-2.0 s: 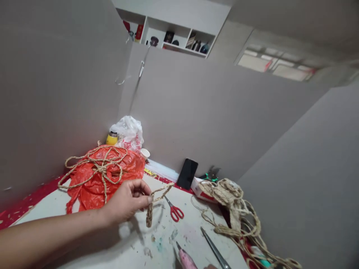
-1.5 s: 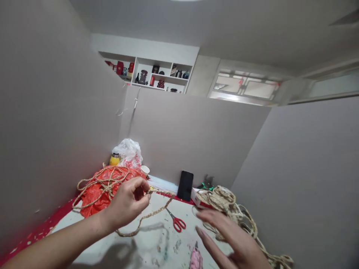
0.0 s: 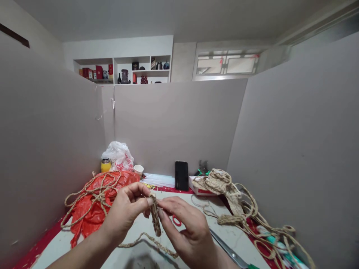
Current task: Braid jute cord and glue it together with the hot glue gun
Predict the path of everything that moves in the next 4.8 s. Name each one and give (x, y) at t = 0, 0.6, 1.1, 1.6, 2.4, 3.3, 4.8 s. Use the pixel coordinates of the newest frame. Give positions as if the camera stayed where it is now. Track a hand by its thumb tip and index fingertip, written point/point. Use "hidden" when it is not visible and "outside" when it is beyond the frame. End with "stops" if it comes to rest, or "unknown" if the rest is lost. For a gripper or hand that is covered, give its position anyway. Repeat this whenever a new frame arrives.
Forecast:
braided jute cord with coiled end: (155, 215) (157, 220) (157, 223) (157, 222) (157, 220) (163, 229) (158, 222)
left hand: (154, 201)/(150, 199) (154, 204)/(150, 201) (156, 206)/(151, 203) (157, 206)/(152, 203) (156, 207)/(152, 204) (164, 218)/(159, 215) (157, 201)/(150, 212)
right hand: (163, 216)/(154, 210) (157, 211)/(160, 215) (159, 213)/(162, 217) (159, 215)/(160, 216) (159, 214)/(157, 218) (163, 219)/(154, 232) (158, 236)/(158, 216)

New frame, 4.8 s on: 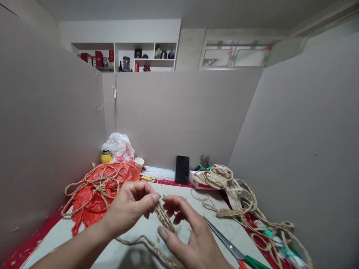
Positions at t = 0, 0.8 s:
left hand: (162, 196)/(155, 206) (158, 207)/(155, 210)
right hand: (162, 230)/(161, 210) (166, 228)/(160, 222)

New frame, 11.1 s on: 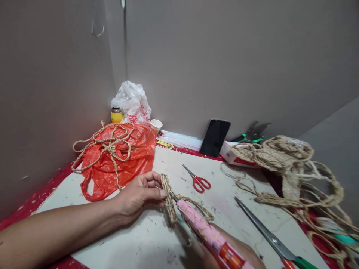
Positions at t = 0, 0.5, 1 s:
braided jute cord with coiled end: (169, 200) (163, 195) (153, 215)
left hand: (169, 195)/(163, 186) (167, 189)/(159, 183) (157, 175)/(156, 169)

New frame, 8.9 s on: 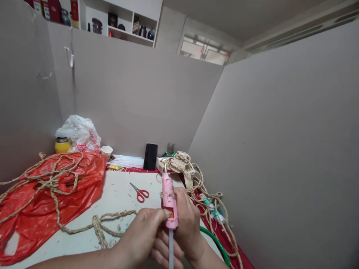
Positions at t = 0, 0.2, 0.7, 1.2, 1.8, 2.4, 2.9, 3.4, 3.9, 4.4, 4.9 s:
pink hot glue gun: (169, 200) (175, 201) (179, 198) (180, 199) (173, 201) (171, 198) (175, 197) (180, 196) (175, 197) (170, 201) (170, 198)
translucent glue stick: (171, 249) (176, 249) (178, 243) (178, 246) (169, 249) (168, 249) (173, 248) (175, 246) (167, 247) (164, 250) (163, 248)
left hand: (171, 208)/(176, 234) (169, 207)/(180, 235) (192, 238)/(180, 252) (192, 243)/(178, 253) (172, 215)/(179, 245) (171, 213)/(177, 240) (186, 249)/(183, 246) (188, 237)/(184, 262) (170, 210)/(182, 243) (172, 210)/(178, 244) (166, 209)/(177, 234)
right hand: (172, 201)/(168, 198) (174, 199)/(171, 197) (180, 197)/(176, 197) (179, 198)/(176, 193) (176, 199)/(172, 194) (173, 199)/(169, 193) (176, 197)/(173, 197) (179, 196)/(177, 193) (175, 198)/(173, 195) (175, 199)/(170, 196) (171, 199)/(170, 197)

